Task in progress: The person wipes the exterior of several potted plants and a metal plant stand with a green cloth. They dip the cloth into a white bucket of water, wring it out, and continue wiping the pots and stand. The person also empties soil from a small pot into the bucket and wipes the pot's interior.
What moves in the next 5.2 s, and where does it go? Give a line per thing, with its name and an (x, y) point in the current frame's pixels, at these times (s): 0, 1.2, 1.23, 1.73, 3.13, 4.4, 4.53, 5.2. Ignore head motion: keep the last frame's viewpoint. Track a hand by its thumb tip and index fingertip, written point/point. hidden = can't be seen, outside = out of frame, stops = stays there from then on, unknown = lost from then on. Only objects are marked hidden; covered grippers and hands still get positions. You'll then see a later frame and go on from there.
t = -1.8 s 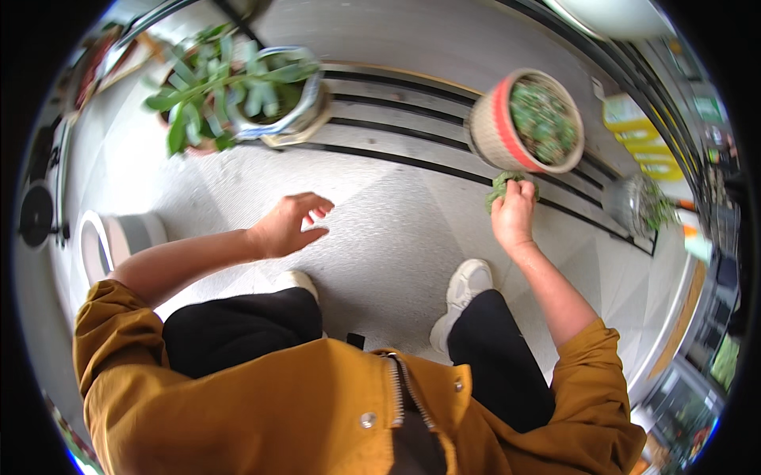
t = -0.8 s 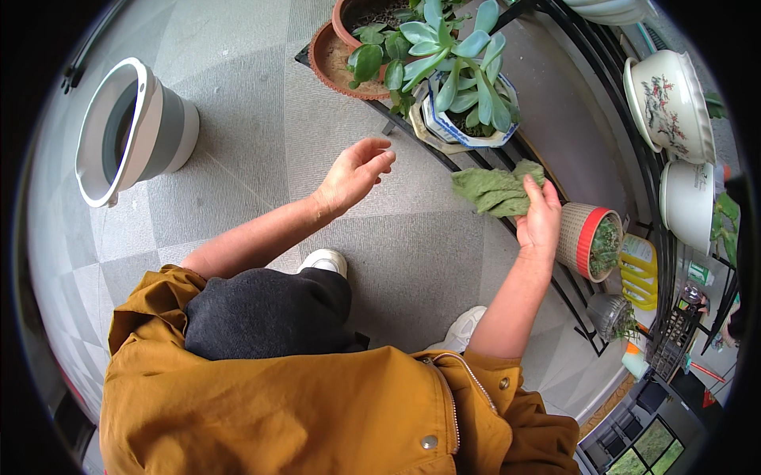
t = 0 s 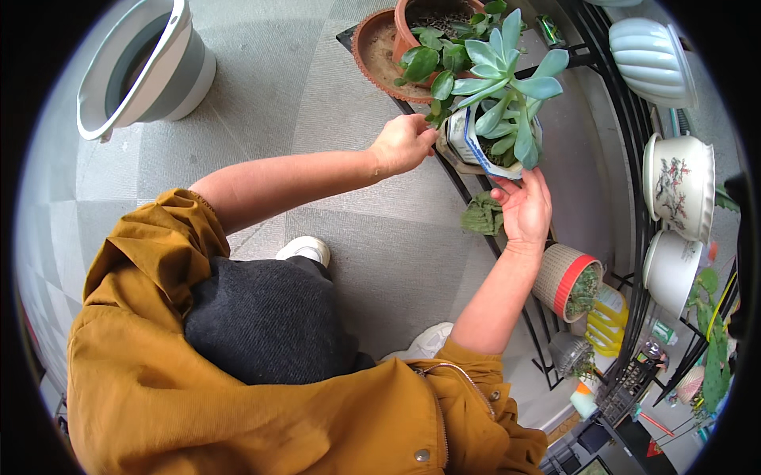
green cloth: (483, 214) (483, 214) (483, 214) (483, 214) (484, 211) (162, 51) (195, 73) (160, 46)
succulent in blue and white pot: (497, 133) (542, 184) (542, 184) (549, 187) (512, 146) hidden hidden hidden
octagonal ceramic saucer: (452, 148) (468, 145) (468, 146) (468, 148) (402, 201) (65, 127) (70, 124) (119, 98)
left hand: (436, 134)/(432, 137) (446, 146)/(433, 153) (446, 146)/(433, 154) (445, 140)/(431, 146) (376, 205)/(392, 183) (51, 172)/(66, 144) (54, 158)/(68, 136) (104, 103)/(117, 100)
right hand: (529, 167)/(521, 155) (555, 220)/(555, 209) (555, 219)/(556, 210) (562, 224)/(563, 214) (501, 206)/(521, 204) (172, 29)/(169, 17) (192, 53)/(181, 45) (164, 48)/(159, 51)

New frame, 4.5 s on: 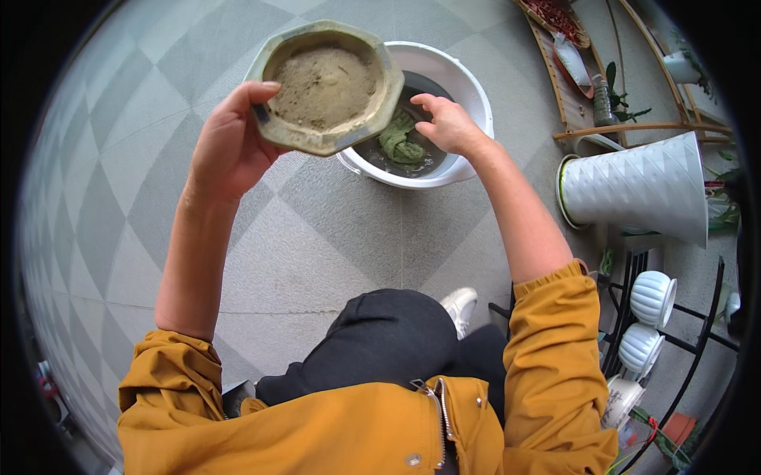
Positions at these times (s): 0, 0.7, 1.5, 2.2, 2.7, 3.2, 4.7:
green cloth: (402, 140) (412, 97) (394, 70) (441, 105) (443, 119) (450, 80) hidden
octagonal ceramic saucer: (325, 88) (368, 122) (376, 132) (384, 106) (391, 90) (395, 110) (351, 34)
left hand: (264, 82)/(294, 81) (351, 101)/(353, 106) (365, 101)/(368, 107) (364, 86)/(372, 91) (364, 84)/(374, 74) (416, 61)/(408, 85) (296, 11)/(323, 27)
right hand: (417, 124)/(409, 99) (406, 95)/(398, 89) (395, 73)/(385, 77) (423, 88)/(427, 89) (438, 92)/(444, 89) (435, 81)/(442, 73) (389, 148)/(373, 143)

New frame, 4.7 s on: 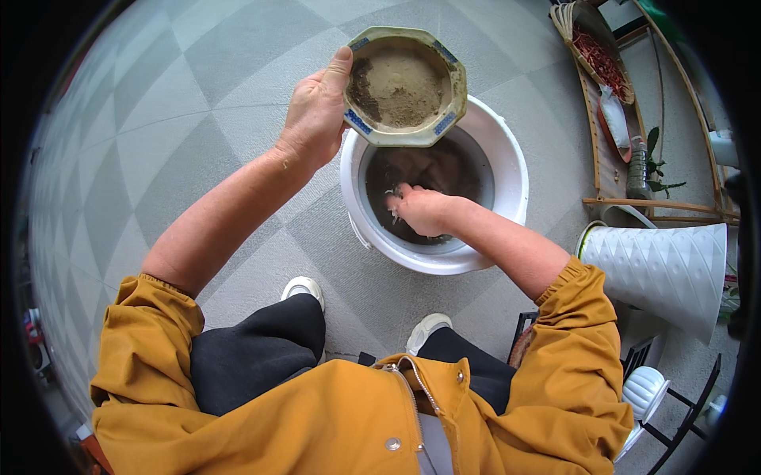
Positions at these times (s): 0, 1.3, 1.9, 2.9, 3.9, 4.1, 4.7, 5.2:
green cloth: hidden (410, 238) hidden (483, 160) (495, 149) (489, 146) (491, 187) (491, 223)
octagonal ceramic saucer: (403, 87) (413, 116) (415, 116) (419, 109) (449, 204) (450, 210) (461, 161) (462, 151)
left hand: (341, 47)/(371, 70) (365, 67)/(390, 92) (364, 69)/(391, 90) (375, 69)/(398, 91) (429, 135)/(436, 158) (443, 143)/(445, 175) (403, 93)/(429, 129) (383, 74)/(412, 108)
right hand: (422, 209)/(405, 197) (416, 242)/(405, 240) (410, 213)/(421, 220) (486, 160)/(485, 134) (489, 133)/(485, 123) (474, 131)/(462, 122) (491, 118)/(476, 112) (502, 168)/(472, 155)

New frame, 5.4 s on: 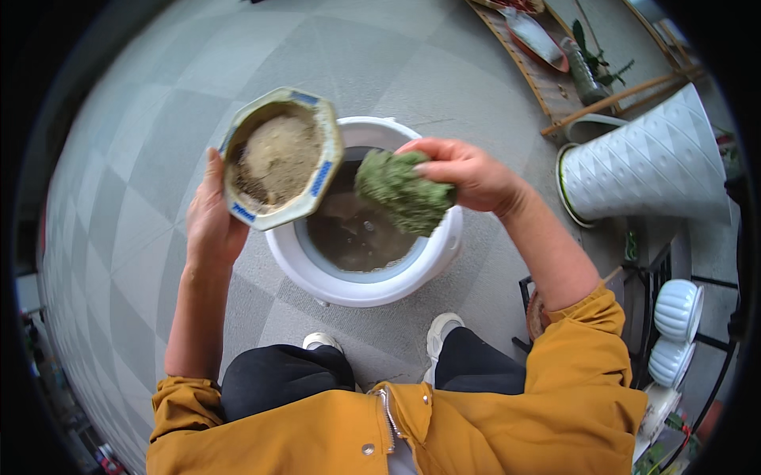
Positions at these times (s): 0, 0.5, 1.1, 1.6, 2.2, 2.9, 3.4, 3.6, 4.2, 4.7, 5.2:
green cloth: (404, 190) (489, 309) (501, 447) (503, 454) (503, 441) (522, 398) (510, 413) (508, 413) (498, 418) (496, 419) (524, 408)
succulent in blue and white pot: hidden (585, 378) (585, 378) (585, 378) (585, 378) (585, 378) (580, 377) (580, 374) (582, 388) (565, 415) (561, 415)
octagonal ceramic saucer: (281, 158) (398, 174) (583, 439) (542, 417) (554, 408) (555, 402) stops
left hand: (211, 155)/(249, 147) (323, 121)/(361, 129) (604, 388)/(586, 387) (547, 395)/(530, 400) (552, 392)/(546, 374) (520, 387)/(519, 390) (561, 365)/(552, 357) (562, 362)/(558, 356) (569, 375)/(570, 369) (561, 404)/(559, 401) (555, 392)/(550, 384)
right hand: (411, 190)/(390, 187) (516, 306)/(506, 284) (521, 448)/(517, 442) (516, 446)/(517, 439) (518, 433)/(513, 432) (524, 403)/(537, 399) (513, 413)/(520, 405) (511, 412)/(517, 404) (502, 417)/(508, 409) (500, 419)/(505, 411) (518, 412)/(537, 404)

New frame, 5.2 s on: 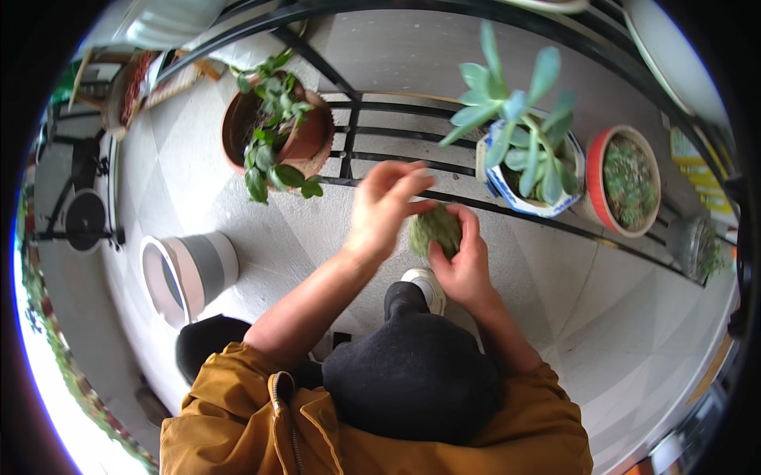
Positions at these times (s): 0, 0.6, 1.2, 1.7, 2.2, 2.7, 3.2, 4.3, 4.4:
green cloth: (434, 230) (366, 102) (354, 145) (379, 149) (379, 170) (453, 198) (347, 185) (384, 135) (383, 134)
leafy plant in terracotta pot: (274, 131) (274, 131) (274, 131) (274, 131) (274, 131) (274, 131) (272, 126) (255, 142) (254, 143)
left hand: (417, 174)/(416, 172) (282, 226)/(283, 225) (298, 225)/(301, 224) (291, 214)/(293, 213) (299, 214)/(301, 213) (323, 214)/(325, 212) (235, 143)/(257, 149) (235, 153)/(250, 165) (235, 152)/(251, 162)
right hand: (435, 241)/(451, 205) (377, 128)/(368, 102) (378, 158)/(365, 135) (388, 177)/(388, 153) (388, 205)/(384, 186) (457, 216)/(460, 208) (361, 200)/(355, 188) (380, 156)/(395, 136) (381, 155)/(395, 135)

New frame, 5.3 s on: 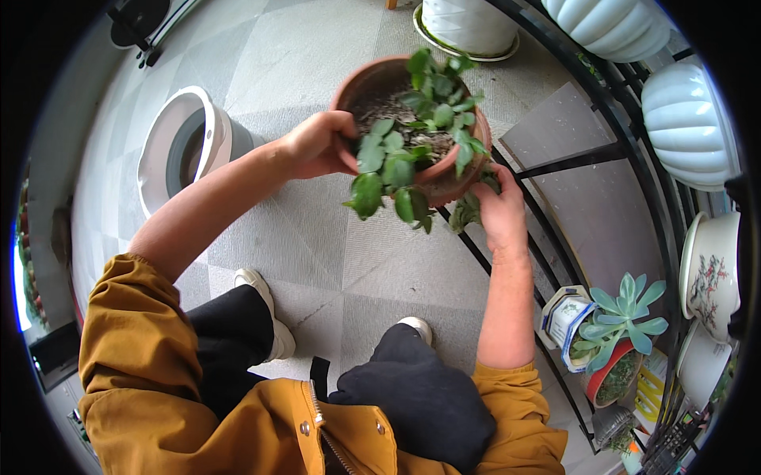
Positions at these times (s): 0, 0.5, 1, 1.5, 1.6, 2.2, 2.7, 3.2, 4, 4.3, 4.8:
green cloth: (468, 207) (355, 272) (524, 226) (511, 178) (508, 178) (444, 90) (343, 195) (377, 151) (444, 158) (456, 175) (489, 210)
leafy plant in terracotta pot: (402, 123) (285, 228) (296, 225) stops
round terracotta saucer: (458, 178) (336, 233) (333, 202) stops
left hand: (350, 130)/(367, 147) (255, 239)/(268, 249) (273, 226)/(288, 237) (255, 218)/(265, 218) (252, 225)/(264, 226) (248, 237)/(256, 239) (246, 236)/(254, 237) (243, 238)/(250, 238) unknown
right hand: (474, 184)/(477, 167) (357, 261)/(361, 240) (514, 238)/(527, 216) (507, 190)/(514, 187) (506, 186)/(511, 184) (438, 100)/(437, 94) (362, 183)/(356, 169) (370, 150)/(379, 146) (469, 159)/(464, 139) (475, 177)/(473, 165) (498, 224)/(505, 202)

